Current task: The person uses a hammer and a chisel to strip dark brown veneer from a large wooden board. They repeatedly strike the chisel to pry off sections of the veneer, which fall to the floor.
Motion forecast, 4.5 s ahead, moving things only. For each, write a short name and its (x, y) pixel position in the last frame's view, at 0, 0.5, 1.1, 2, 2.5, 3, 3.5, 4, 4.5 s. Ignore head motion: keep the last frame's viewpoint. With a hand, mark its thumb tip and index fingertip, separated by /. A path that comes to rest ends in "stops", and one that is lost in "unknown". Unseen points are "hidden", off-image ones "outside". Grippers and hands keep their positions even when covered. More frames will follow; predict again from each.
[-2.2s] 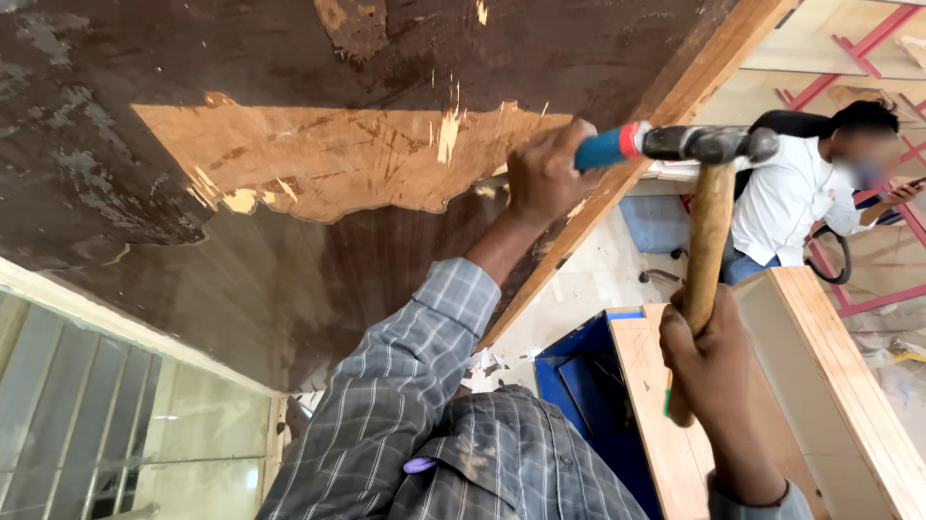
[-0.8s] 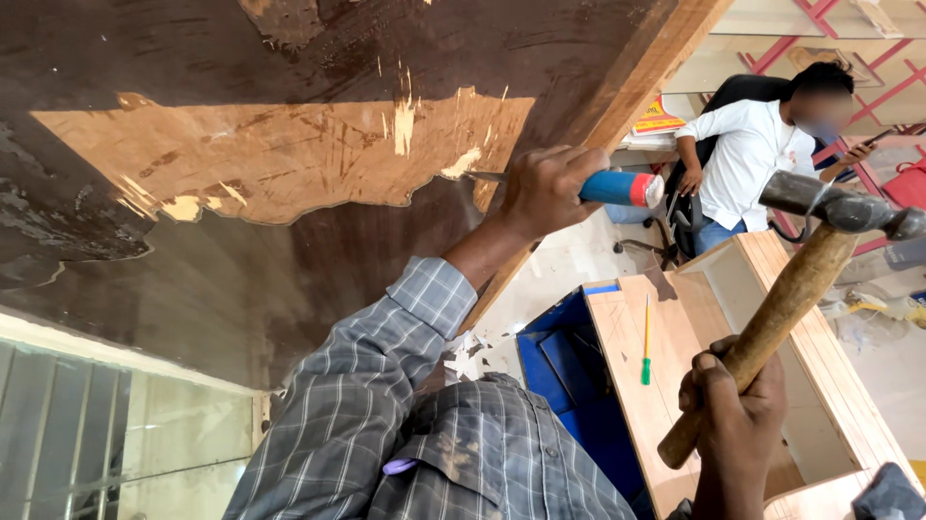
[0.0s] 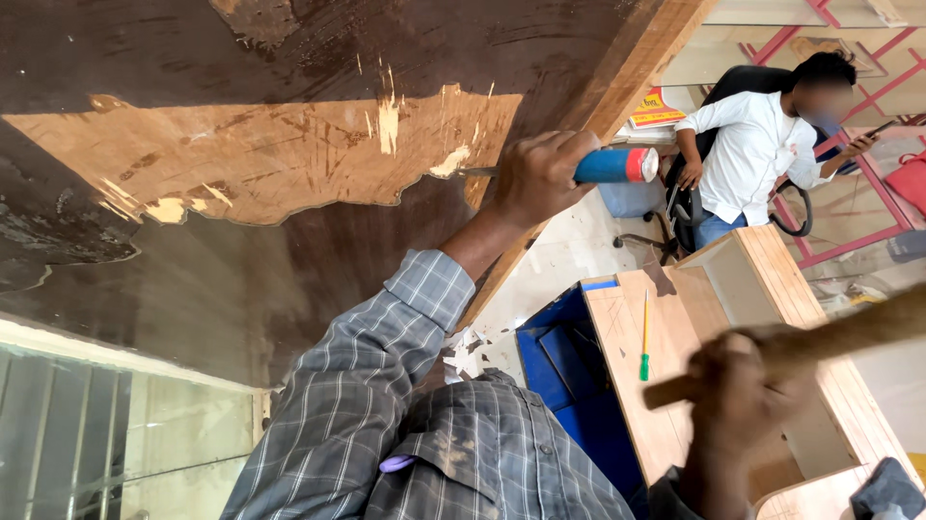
ball-peen hammer with wooden handle: (839, 337) (805, 306) (703, 270) (786, 280) (785, 288) (820, 327) (799, 314) (658, 275) (612, 297)
chisel with blue and red handle: (572, 166) (570, 165) (571, 169) (561, 195) (560, 191) (558, 182) (554, 175) (551, 165) (513, 170)
left hand: (606, 171)/(589, 155) (597, 163)/(584, 154) (600, 164)/(590, 148) (597, 186)/(571, 183) (597, 196)/(582, 178) (586, 181)/(573, 168) (578, 174)/(567, 161) (575, 163)/(567, 149) (537, 170)/(527, 157)
right hand: (729, 339)/(730, 342) (699, 326)/(710, 319) (663, 326)/(670, 317) (703, 330)/(714, 320) (701, 336)/(716, 324) (729, 350)/(746, 340) (688, 329)/(697, 327) (633, 324)/(640, 313) (600, 346)/(601, 337)

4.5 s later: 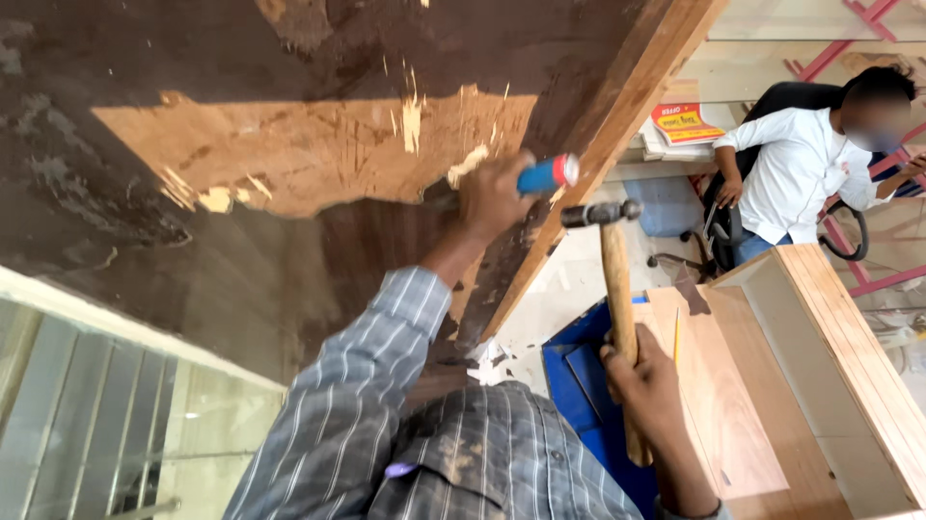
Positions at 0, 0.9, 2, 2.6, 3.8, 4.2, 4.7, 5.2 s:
ball-peen hammer with wooden handle: (619, 300) (749, 317) (642, 272) (723, 268) (641, 308) (706, 305) (637, 309) (650, 304)
chisel with blue and red handle: (521, 179) (539, 206) (526, 169) (526, 174) (535, 227) (543, 208) (539, 195) (535, 198)
left hand: (544, 179)/(534, 166) (576, 203)/(552, 193) (559, 167)/(543, 160) (549, 172)/(538, 161) (548, 233)/(550, 221) (560, 213)/(556, 197) (563, 195)/(552, 184) (558, 197)/(547, 183)
right hand: (608, 348)/(609, 340) (666, 365)/(677, 353) (617, 333)/(625, 322) (635, 319)/(643, 308) (606, 354)/(610, 342) (651, 352)/(662, 339) (612, 356)/(620, 348) (615, 356)/(622, 339)

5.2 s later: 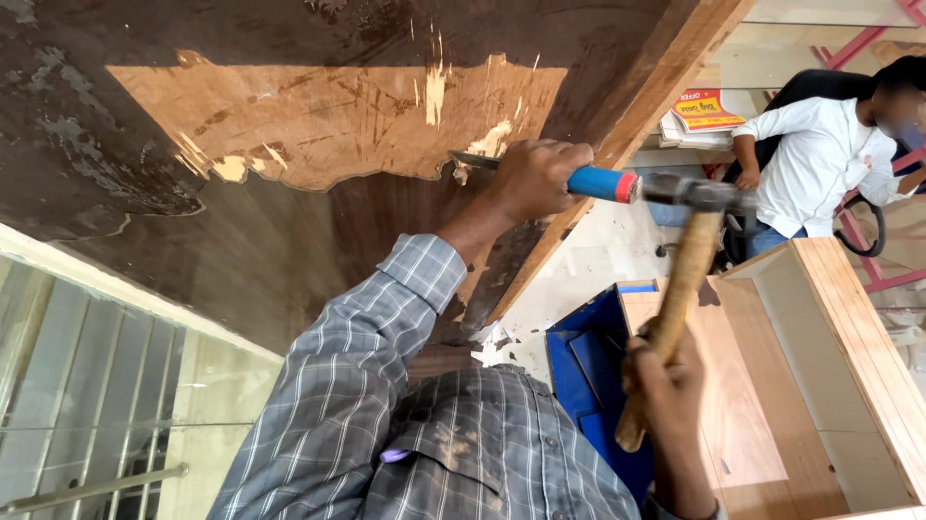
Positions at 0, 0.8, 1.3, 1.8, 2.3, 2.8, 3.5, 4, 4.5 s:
ball-peen hammer with wooden handle: (680, 293) (639, 275) (640, 334) (512, 391) (508, 423) (512, 422) (531, 411) (660, 325) (694, 361)
chisel with blue and red handle: (567, 178) (533, 142) (481, 286) (491, 435) (520, 461) (515, 451) (506, 290) hidden hidden
left hand: (592, 177)/(582, 162) (561, 149)/(550, 135) (498, 296)/(498, 275) (489, 440)/(493, 424) (523, 453)/(520, 444) (517, 452)/(523, 444) (527, 300)/(516, 278) unknown
right hand: (640, 345)/(649, 327) (621, 326)/(624, 312) (617, 366)/(621, 360) (525, 441)/(530, 408) (524, 481)/(529, 466) (523, 481)/(529, 454) (526, 430)/(529, 424) (634, 349)/(642, 338) (667, 373)/(679, 363)

